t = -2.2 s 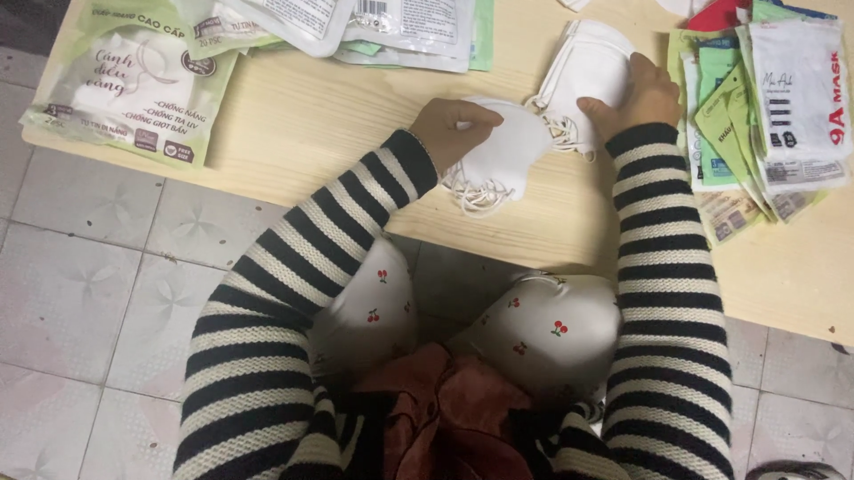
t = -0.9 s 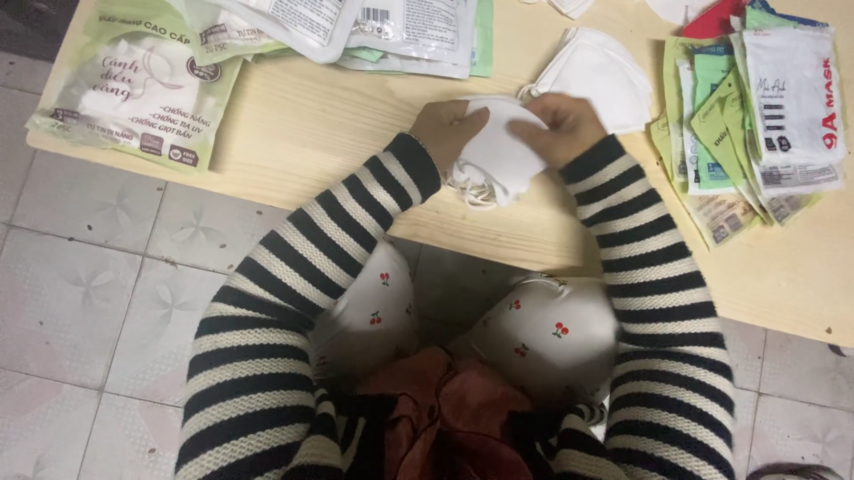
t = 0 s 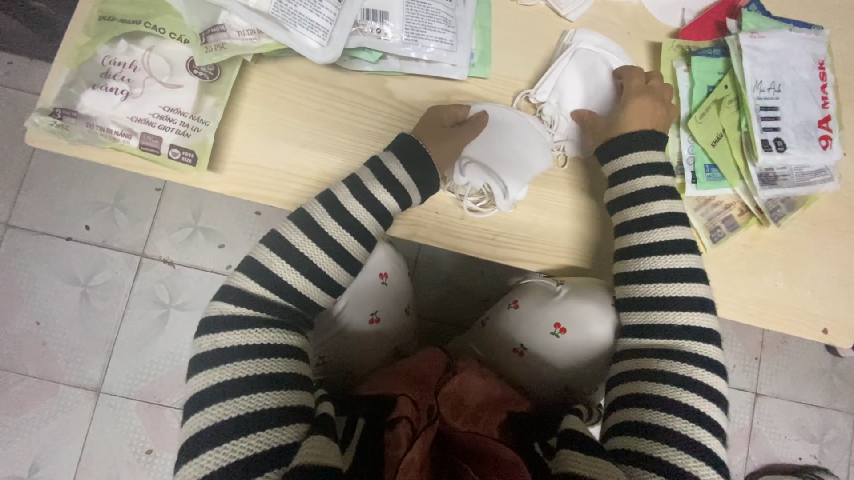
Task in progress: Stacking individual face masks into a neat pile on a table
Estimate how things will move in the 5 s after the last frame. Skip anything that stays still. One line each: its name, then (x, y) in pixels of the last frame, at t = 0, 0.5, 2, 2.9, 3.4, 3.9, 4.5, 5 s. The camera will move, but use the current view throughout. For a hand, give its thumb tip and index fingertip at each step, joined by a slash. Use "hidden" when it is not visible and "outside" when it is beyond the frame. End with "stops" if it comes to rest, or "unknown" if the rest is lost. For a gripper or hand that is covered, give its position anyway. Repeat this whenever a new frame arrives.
stack of white face masks: (499, 157) (498, 150) (493, 162) (477, 163) (493, 161) (493, 159) (488, 151) (484, 166)
white face mask: (584, 85) (597, 79) (501, 157) hidden hidden hidden hidden hidden
white face mask: hidden hidden (584, 86) (533, 136) (511, 139) (509, 140) (493, 135) hidden
white face mask: hidden hidden hidden hidden hidden (583, 87) (592, 89) (521, 144)
left hand: (484, 115)/(464, 137) (476, 110)/(451, 130) (487, 122)/(478, 141) (468, 96)/(452, 120) (478, 108)/(486, 121) (477, 105)/(480, 125) (468, 101)/(447, 123) (473, 95)/(474, 125)
right hand: (576, 116)/(619, 80) (594, 85)/(630, 57) (574, 110)/(621, 81) (546, 118)/(547, 115) (534, 106)/(535, 111) (577, 112)/(629, 69) (627, 67)/(638, 66) (538, 118)/(543, 120)

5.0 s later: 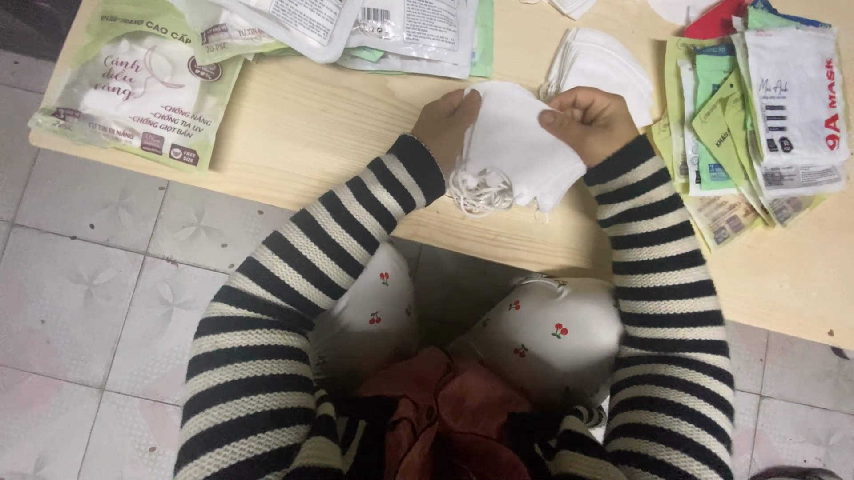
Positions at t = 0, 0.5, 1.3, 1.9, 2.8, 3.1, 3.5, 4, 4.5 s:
white face mask: (523, 141) (521, 142) (518, 145) (517, 148) (506, 148) stops
white face mask: hidden hidden hidden (590, 80) (590, 80) (592, 85) (591, 84) (591, 87) (608, 89)
left hand: (475, 92)/(475, 122) (475, 98)/(475, 120) (481, 95)/(495, 106) (487, 114)/(495, 105) (472, 130)/(497, 137) (474, 130)/(500, 134) (474, 130)/(500, 133) (471, 131)/(498, 132) (478, 131)/(496, 129)
right hand: (539, 115)/(544, 117) (547, 97)/(543, 119) (528, 108)/(534, 118) (590, 78)/(612, 69) (577, 113)/(620, 78) (578, 115)/(628, 72) (577, 114)/(622, 78) (576, 118)/(609, 90) (593, 90)/(645, 72)

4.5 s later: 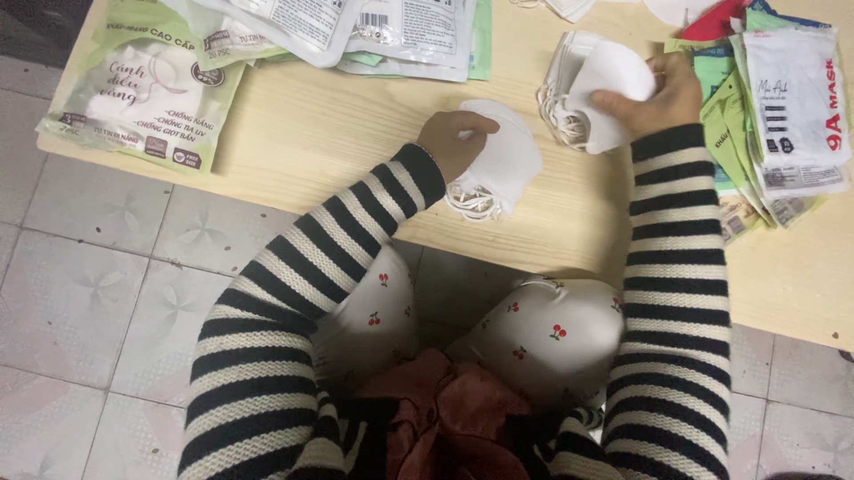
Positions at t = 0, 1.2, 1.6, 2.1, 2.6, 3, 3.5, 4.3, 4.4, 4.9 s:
stack of white face masks: (499, 159) (493, 161) (498, 161) (479, 164) (490, 166) (491, 165) (491, 165) (475, 165) (476, 169) (483, 174)
white face mask: (608, 91) (498, 148) (506, 151) hidden hidden hidden hidden hidden hidden hidden
white face mask: hidden (593, 87) (588, 96) (534, 140) (516, 147) (514, 149) (510, 149) hidden hidden hidden
white face mask: hidden hidden hidden hidden hidden (593, 86) (593, 85) (539, 129) (527, 131) (513, 139)
left hand: (479, 133)/(497, 132) (483, 118)/(456, 136) (482, 116)/(483, 121) (483, 102)/(456, 124) (486, 107)/(471, 133) (485, 108)/(475, 133) (483, 109)/(458, 132) (471, 100)/(445, 121) (470, 95)/(471, 125) (474, 87)/(490, 108)
right hand: (593, 92)/(645, 74) (584, 105)/(634, 68) (625, 77)/(624, 83) (547, 103)/(550, 102) (538, 93)/(538, 99) (597, 100)/(644, 65) (597, 101)/(623, 85) (568, 94)/(567, 100) (556, 98)/(553, 104) (537, 103)/(537, 98)

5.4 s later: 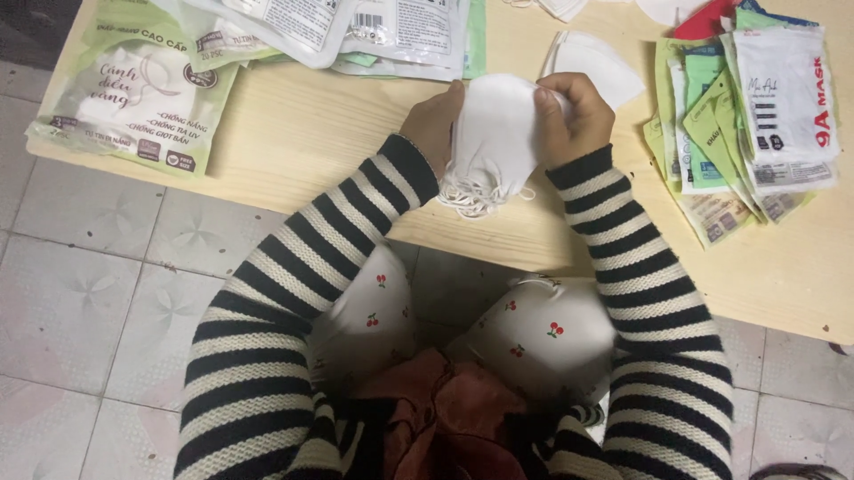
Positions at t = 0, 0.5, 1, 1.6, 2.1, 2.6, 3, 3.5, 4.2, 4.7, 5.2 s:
white face mask: (499, 133) (504, 130) (516, 136) (504, 146) (501, 151) (496, 150) hidden hidden hidden hidden hidden
white face mask: hidden hidden hidden (579, 75) (587, 76) (585, 73) (505, 145) (501, 150) (500, 150) (488, 158) hidden
white face mask: hidden hidden hidden hidden hidden hidden (589, 64) (589, 64) (587, 76) (558, 102) (506, 147)
left hand: (457, 80)/(479, 112) (474, 96)/(491, 106) (458, 90)/(483, 102) (473, 108)/(487, 110) (472, 112)/(484, 117) (461, 113)/(468, 123) (455, 99)/(469, 120) (467, 113)/(474, 116) (467, 115)/(473, 118) (459, 123)/(488, 115) (466, 109)/(470, 127)
right hand: (545, 89)/(540, 90) (548, 88)/(547, 88) (547, 95)/(545, 99) (610, 67)/(611, 70) (585, 92)/(630, 58) (628, 54)/(635, 60) (529, 112)/(533, 118) (572, 73)/(574, 78) (603, 71)/(619, 60) (584, 75)/(590, 77) (538, 95)/(540, 97)

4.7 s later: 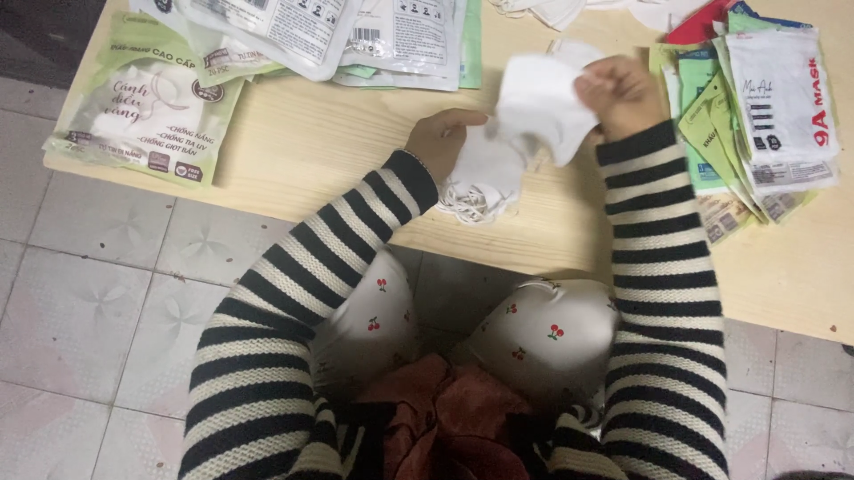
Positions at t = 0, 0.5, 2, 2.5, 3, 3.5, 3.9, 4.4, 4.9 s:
stack of white face masks: (483, 171) (482, 171) (481, 190) (481, 190) (481, 190) (481, 190) (481, 190) (490, 208) (559, 184)
white face mask: (544, 104) (498, 149) hidden hidden hidden hidden hidden hidden hidden
white face mask: hidden (587, 66) (511, 133) (501, 136) (478, 123) (465, 178) (396, 236) (430, 224) (459, 213)
left hand: (456, 130)/(484, 121) (463, 116)/(467, 133) (458, 97)/(469, 117) (456, 97)/(471, 96) (445, 94)/(467, 102) (425, 157)/(449, 159) (348, 216)/(372, 210) unknown
right hand: (576, 80)/(582, 82) (532, 101)/(535, 103) (531, 102)/(538, 105) (524, 106)/(530, 108) (559, 112)/(554, 115) (678, 184)/(667, 193) (608, 201)/(601, 199) (470, 185)/(513, 129) (538, 164)/(560, 109)

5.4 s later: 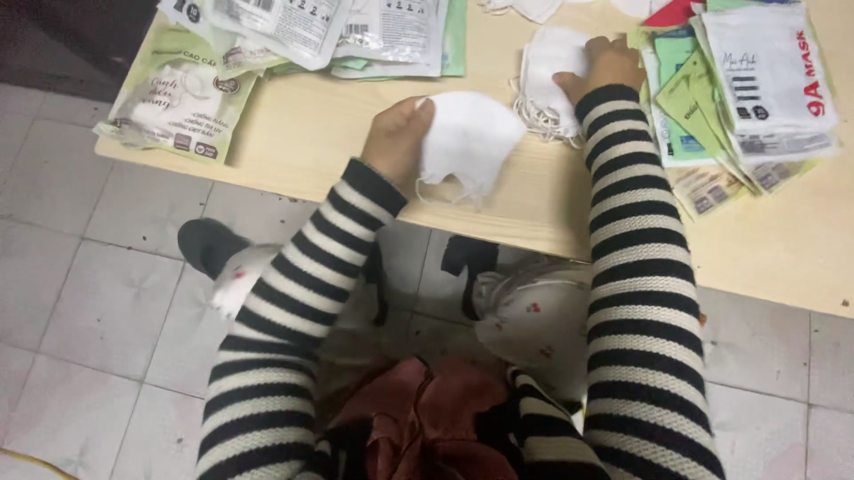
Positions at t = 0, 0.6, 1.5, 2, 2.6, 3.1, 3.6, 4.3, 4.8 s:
stack of white face masks: (552, 80) outside stops
white face mask: (467, 144) (499, 110) hidden hidden hidden hidden hidden hidden hidden
white face mask: (555, 72) (579, 70) (531, 126) (516, 233) (491, 235) (505, 138) (516, 99) (509, 104) (512, 109)
left hand: (432, 93)/(449, 107) (476, 75)/(485, 84) (510, 76)/(515, 80) (514, 166)/(525, 177) (473, 177)/(492, 166) (477, 101)/(493, 93) (485, 62)/(497, 50) (493, 87)/(493, 65) (496, 83)/(499, 72)
right hand: (560, 69)/(595, 43) (613, 43)/(614, 43) (505, 162)/(516, 147) (489, 184)/(497, 167) (507, 226)/(509, 209) (492, 217)/(490, 197) (569, 79)/(619, 42) (563, 66)/(614, 25) (564, 66)/(623, 29)

